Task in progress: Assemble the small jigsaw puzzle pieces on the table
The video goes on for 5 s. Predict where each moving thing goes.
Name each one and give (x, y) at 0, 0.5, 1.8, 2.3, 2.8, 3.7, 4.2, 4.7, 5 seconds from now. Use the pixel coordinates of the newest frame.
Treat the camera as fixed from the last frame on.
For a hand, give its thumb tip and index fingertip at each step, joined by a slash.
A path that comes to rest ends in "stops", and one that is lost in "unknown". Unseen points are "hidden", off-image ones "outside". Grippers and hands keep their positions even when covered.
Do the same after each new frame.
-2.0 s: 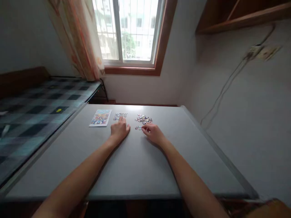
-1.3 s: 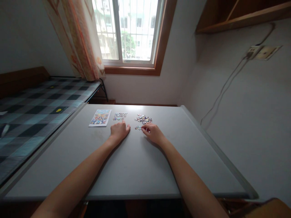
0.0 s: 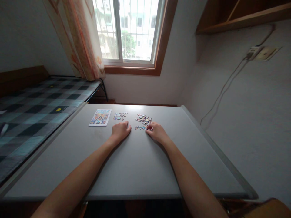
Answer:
right hand: (147, 131)/(147, 131) (149, 128)/(149, 127) (147, 127)/(146, 122) (146, 128)/(145, 125) (147, 127)/(146, 126) (147, 128)/(146, 124) (147, 128)/(145, 125) (150, 124)/(149, 125) (147, 126)/(146, 125)

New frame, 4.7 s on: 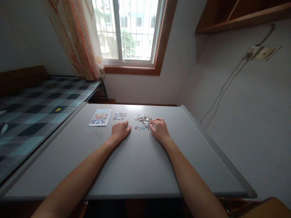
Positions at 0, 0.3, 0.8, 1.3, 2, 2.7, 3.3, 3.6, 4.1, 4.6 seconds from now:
left hand: (130, 126)/(127, 123) (130, 126)/(127, 124) (130, 125)/(127, 124) (130, 126)/(127, 124) (130, 125)/(127, 124) (129, 125)/(127, 123) (139, 129)/(140, 124) stops
right hand: (150, 124)/(149, 124) (147, 126)/(146, 124) (144, 130)/(143, 124) (148, 125)/(146, 122) (148, 127)/(146, 127) (151, 123)/(149, 120) (143, 126)/(142, 124) (142, 126)/(142, 125) stops

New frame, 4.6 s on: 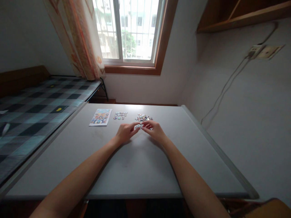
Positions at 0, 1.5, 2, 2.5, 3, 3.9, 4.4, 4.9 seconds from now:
small light-colored jigsaw piece: (140, 125) (141, 126) (138, 126) (126, 121) (125, 121) (125, 120) stops
left hand: (139, 128)/(140, 124) (139, 129)/(140, 127) (138, 128)/(139, 126) (127, 122)/(125, 122) (126, 122)/(125, 122) (131, 126)/(127, 125) (132, 126)/(128, 122) (132, 125)/(128, 121)

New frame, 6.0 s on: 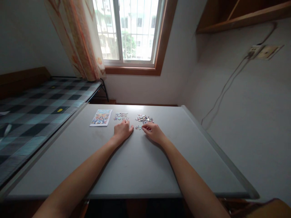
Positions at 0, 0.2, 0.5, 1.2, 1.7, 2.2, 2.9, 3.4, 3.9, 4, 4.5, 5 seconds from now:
right hand: (143, 128)/(142, 129) (143, 128)/(142, 129) (143, 128)/(142, 129) (143, 128)/(142, 130) (143, 129)/(142, 130) (143, 128)/(142, 130) (153, 123)/(151, 121) (156, 126)/(154, 123) (153, 126)/(152, 124) (153, 126)/(152, 124) (155, 124)/(154, 123) (155, 125)/(154, 123)

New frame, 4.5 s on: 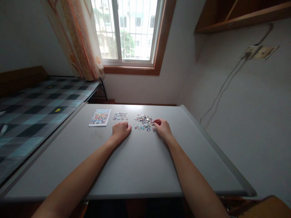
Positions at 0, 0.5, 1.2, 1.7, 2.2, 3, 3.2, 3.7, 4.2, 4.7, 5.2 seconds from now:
small dark multicolored jigsaw piece: hidden hidden (151, 125) (151, 125) (151, 125) (150, 125) (150, 123) (142, 126) stops
left hand: (130, 125)/(127, 129) (130, 125)/(127, 129) (130, 126)/(127, 129) (130, 125)/(127, 128) (132, 126)/(129, 118) (133, 126)/(131, 126) (134, 126)/(130, 130) (139, 131)/(141, 122) (139, 131)/(142, 126) (139, 131)/(141, 127) (138, 128)/(138, 125)
right hand: (154, 123)/(153, 123) (154, 124)/(153, 123) (151, 126)/(152, 125) (151, 126)/(152, 125) (151, 126)/(151, 125) (151, 126)/(150, 124) (151, 125)/(149, 124) (143, 128)/(142, 128) (142, 129)/(141, 129) (141, 129)/(141, 130) (142, 127)/(141, 126)

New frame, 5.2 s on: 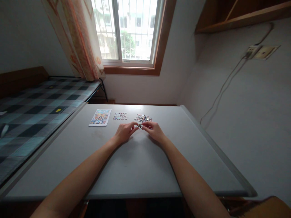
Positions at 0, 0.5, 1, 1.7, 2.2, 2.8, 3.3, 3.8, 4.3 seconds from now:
right hand: (142, 127)/(141, 126) (142, 127)/(141, 128) (143, 127)/(142, 129) (143, 127)/(142, 129) (143, 127)/(142, 129) stops

